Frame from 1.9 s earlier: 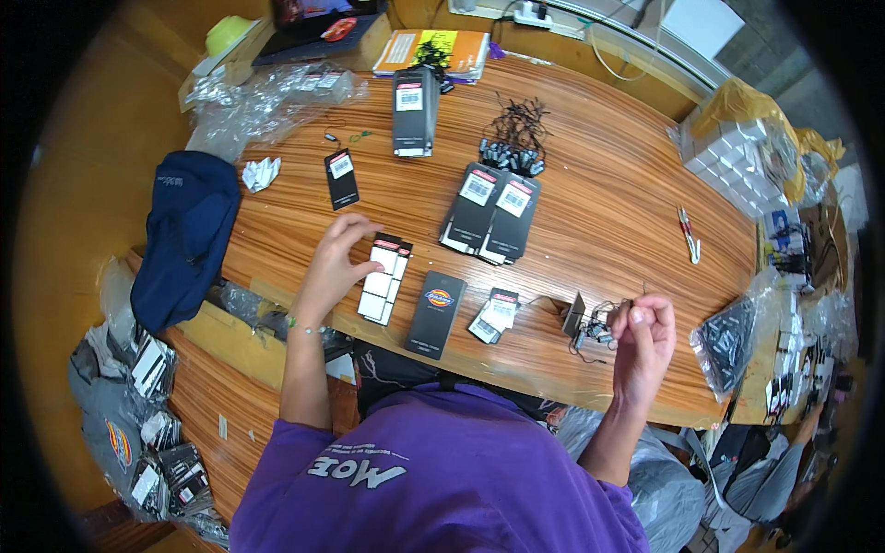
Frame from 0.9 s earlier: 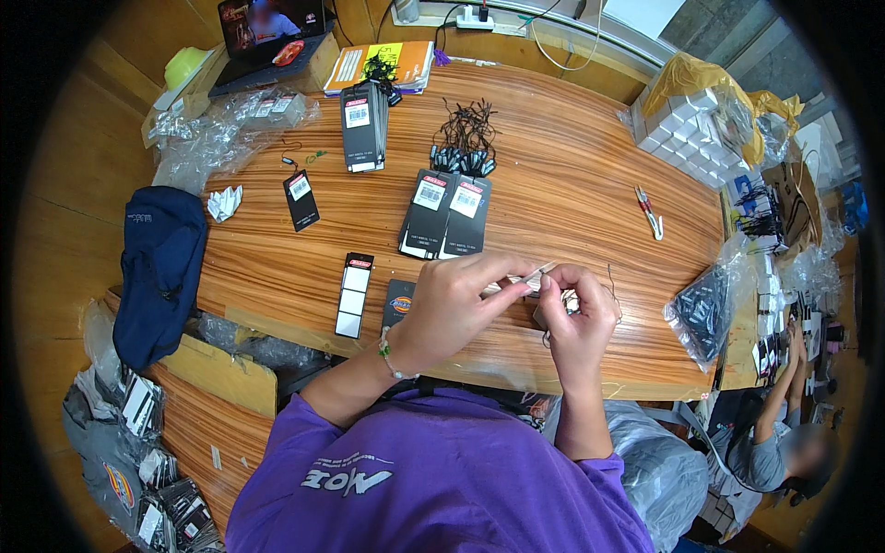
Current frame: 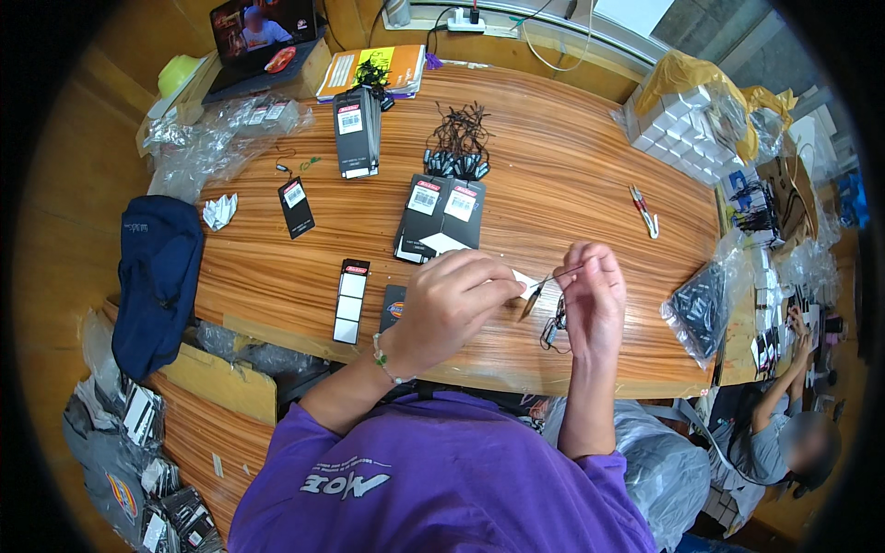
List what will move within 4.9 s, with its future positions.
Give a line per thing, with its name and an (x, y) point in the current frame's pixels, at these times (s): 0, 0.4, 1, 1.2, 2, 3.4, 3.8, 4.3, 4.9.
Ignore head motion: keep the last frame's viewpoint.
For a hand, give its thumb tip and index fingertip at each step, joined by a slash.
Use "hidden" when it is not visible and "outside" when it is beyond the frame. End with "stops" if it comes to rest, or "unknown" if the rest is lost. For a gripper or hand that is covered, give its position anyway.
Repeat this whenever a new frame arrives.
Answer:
black hang tag with barcode label and cord: (531, 301) (526, 305) (519, 282) (521, 278) (524, 264) (509, 296) (508, 316) (502, 328) (497, 300)
narrow black tag with white panels: (520, 282) (517, 269) (511, 247) (510, 241) hidden hidden hidden hidden hidden
left hand: (505, 293)/(515, 285) (497, 291)/(505, 285) (503, 289)/(502, 274) (513, 303)/(510, 264) (497, 290)/(513, 257) (505, 299)/(511, 278) (505, 307)/(513, 289) (505, 304)/(517, 282) (502, 284)/(509, 243)
right hand: (589, 258)/(587, 255) (621, 270)/(606, 268) (539, 320)/(536, 316) (554, 297)/(546, 296) (594, 278)/(581, 274) (533, 301)/(541, 284) (527, 307)/(534, 286) (523, 310)/(524, 304) (569, 220)/(549, 221)

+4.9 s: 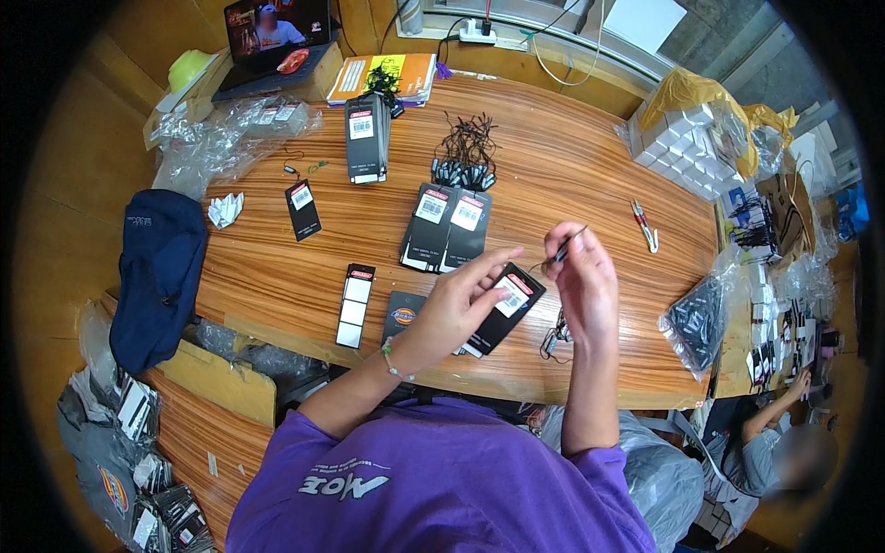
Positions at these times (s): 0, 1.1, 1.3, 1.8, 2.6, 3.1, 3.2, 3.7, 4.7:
black hang tag with barcode label and cord: (503, 308) (430, 223) stops
black hang tag with barcode label and cord: (401, 315) (401, 315) (401, 315) (396, 327) (468, 328) (494, 330) (507, 333) (547, 333) (518, 295)
small barcode label: hidden (465, 318) (465, 318) (465, 322) (452, 320) (478, 330) (496, 333) (549, 332) (521, 292)
black cord with plastic seal: hidden hidden hidden hidden (578, 315) (594, 310) (594, 308) (556, 295) (564, 280)
left hand: (506, 294)/(516, 254) (412, 253)/(411, 223) (409, 320)/(403, 274) (400, 328)/(397, 288) (440, 324)/(442, 292) (467, 330)/(473, 300) (486, 331)/(493, 305) (544, 328)/(553, 317) (513, 287)/(519, 271)
right hand: (575, 233)/(555, 234) (464, 111)/(462, 120) (477, 137)/(483, 135) (471, 329)/(481, 306) (583, 312)/(582, 305) (598, 312)/(604, 309) (600, 308)/(605, 305) (560, 301)/(563, 297) (643, 282)/(632, 274)

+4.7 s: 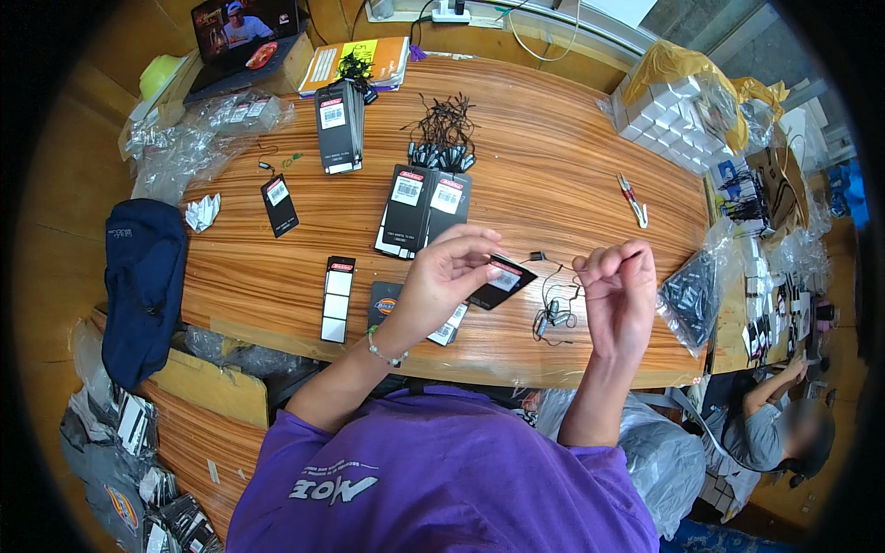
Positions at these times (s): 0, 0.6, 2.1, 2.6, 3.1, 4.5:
black hang tag with barcode label and cord: (499, 282) (498, 257) (496, 259) (514, 290) (547, 304) (518, 290)
small barcode label: (505, 276) (500, 257) hidden (514, 289) hidden hidden
black cord with plastic seal: (550, 261) (513, 272) (532, 276) (549, 282) (586, 280) (531, 263)
narrow black tag with white panels: (337, 299) (337, 299) (337, 299) (337, 299) (336, 301) (516, 264)
left hand: (497, 271)/(503, 254) (491, 262)/(493, 239) (506, 292)/(522, 283) (496, 289)/(504, 254) (337, 288)/(333, 256) (508, 275)/(516, 262)
right hand: (634, 260)/(622, 252) (515, 268)/(526, 269) (538, 277)/(535, 276) (628, 254)/(618, 249) (625, 270)/(633, 248) (532, 264)/(544, 249)

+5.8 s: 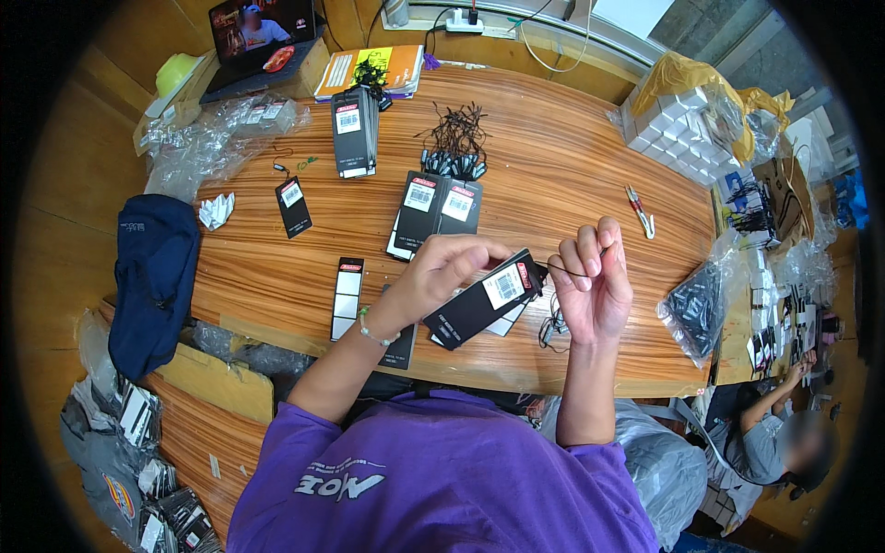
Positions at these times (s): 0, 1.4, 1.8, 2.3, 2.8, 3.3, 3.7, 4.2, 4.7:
black hang tag with barcode label and cord: (483, 300) (526, 289) (497, 315) (505, 307) (509, 304) (503, 293) (466, 237) (454, 222) (456, 223)
small barcode label: (507, 283) hidden hidden hidden (510, 293) (512, 283) (473, 215) (459, 202) (459, 202)
black cord with plastic seal: (561, 270) (520, 280) (512, 293) (515, 290) (525, 233) (570, 230) (511, 153) (469, 156) hidden
left hand: (501, 269)/(507, 257) (501, 275)/(504, 272) (505, 279)/(507, 282) (509, 282)/(511, 285) (520, 261)/(516, 215) (510, 278)/(517, 232) (471, 209)/(475, 189) (458, 199)/(457, 177) (409, 207)/(386, 174)
right hand: (622, 246)/(609, 241) (524, 286)/(539, 268) (519, 294)/(535, 273) (514, 293)/(528, 273) (545, 258)/(519, 286) (573, 229)/(543, 242) (549, 95)/(538, 105) (466, 95)/(462, 110) (478, 146)/(485, 143)

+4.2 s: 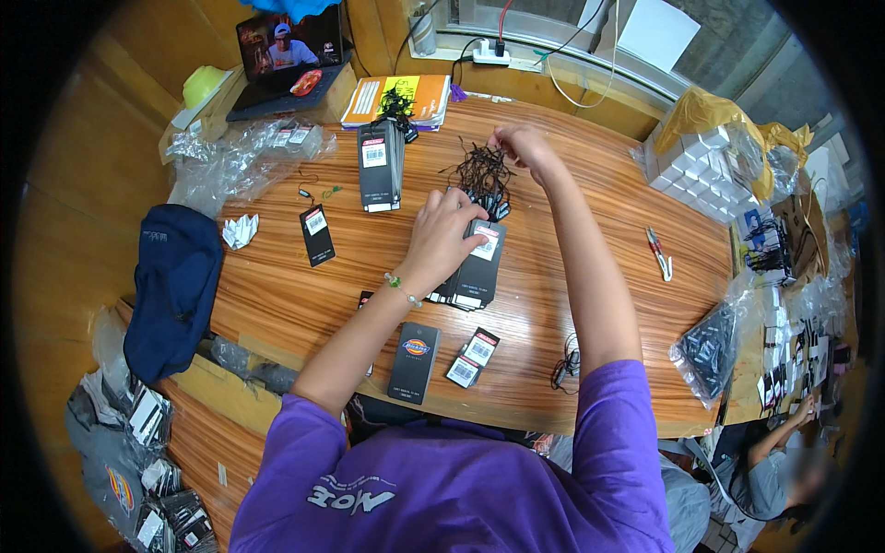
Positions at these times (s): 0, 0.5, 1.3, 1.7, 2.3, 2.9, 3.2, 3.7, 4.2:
black hang tag with barcode label and cord: (442, 258) (442, 258) (448, 257) (440, 259) (436, 250) (475, 247) hidden hidden hidden
black hang tag with barcode label and cord: (478, 261) (480, 262) (491, 258) (482, 257) (517, 245) (520, 237) (509, 239) (511, 237) (532, 228)
small barcode label: (484, 242) (484, 242) (494, 234) (488, 234) (529, 222) (529, 213) (524, 216) (513, 214) (521, 207)
stack of black tags with cords: (442, 290) (442, 290) (435, 278) (428, 281) (427, 272) (465, 265) (464, 268) (484, 264) (507, 237)
stack of black tags with cords: (477, 267) (477, 267) (476, 283) (471, 282) (502, 265) (500, 262) (486, 259) (493, 256) (507, 243)
left hand: (483, 239)/(484, 217) (435, 244)/(414, 208) (463, 247)/(458, 231) (459, 243)/(462, 223) (454, 229)/(466, 214) (493, 226)/(506, 214) (485, 214)/(512, 208) (482, 189)/(520, 199) (474, 166)/(522, 182)
right hand: (496, 131)/(491, 146) (505, 185)/(513, 181) (484, 238)/(484, 238) (476, 234)/(477, 229) (521, 221)/(512, 218) (520, 212)/(514, 202) (517, 213)/(511, 204) (507, 215)/(511, 197) (516, 216)/(523, 170)

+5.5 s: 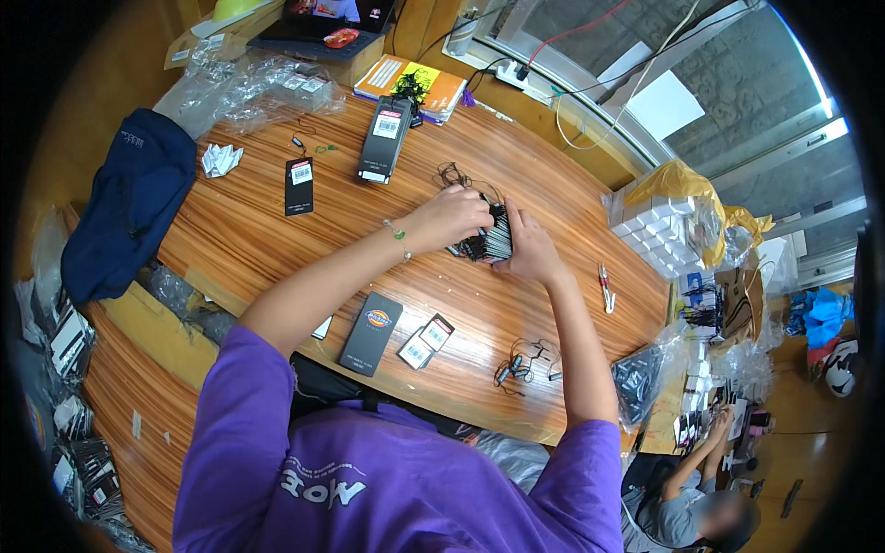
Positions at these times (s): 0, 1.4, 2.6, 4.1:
stack of black tags with cords: (495, 234) (502, 230) (518, 239) (502, 232)
stack of black tags with cords: (495, 239) (501, 235) (517, 246) (501, 238)
left hand: (472, 237)/(484, 230) (514, 225)/(507, 187) (503, 263)/(520, 211) (505, 263)/(512, 198)
right hand: (499, 268)/(512, 196) (500, 259)/(520, 215) (528, 253)/(553, 232) (495, 262)/(516, 213)

